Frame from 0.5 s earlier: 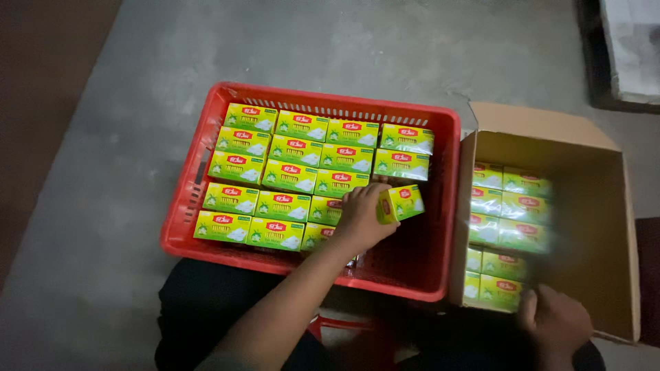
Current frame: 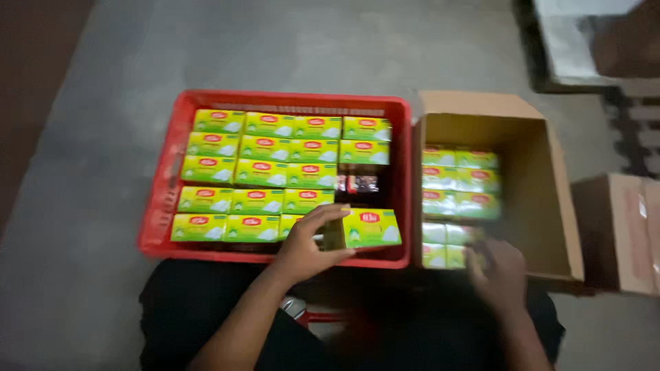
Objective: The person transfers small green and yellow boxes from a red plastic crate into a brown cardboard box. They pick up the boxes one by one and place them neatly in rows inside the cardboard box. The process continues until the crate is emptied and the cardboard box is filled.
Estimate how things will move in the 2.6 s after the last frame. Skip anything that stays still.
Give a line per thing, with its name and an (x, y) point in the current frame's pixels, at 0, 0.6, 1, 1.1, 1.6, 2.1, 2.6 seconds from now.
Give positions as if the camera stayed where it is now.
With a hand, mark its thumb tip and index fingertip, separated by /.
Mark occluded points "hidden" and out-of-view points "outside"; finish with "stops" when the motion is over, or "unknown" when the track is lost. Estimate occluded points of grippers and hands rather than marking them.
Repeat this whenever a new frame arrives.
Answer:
green and yellow tea box: (369, 229) (476, 273) (489, 226) (470, 220) (436, 226) (428, 232) (429, 232)
left hand: (353, 257)/(351, 220) (408, 290)/(421, 248) (408, 278)/(420, 246) (409, 278)/(418, 242) stops
right hand: (470, 258)/(473, 257) (493, 310)/(510, 266) (498, 262)/(513, 224) (481, 253)/(490, 222) (451, 249)/(444, 214) (438, 250)/(438, 219) (460, 245)/(471, 255)

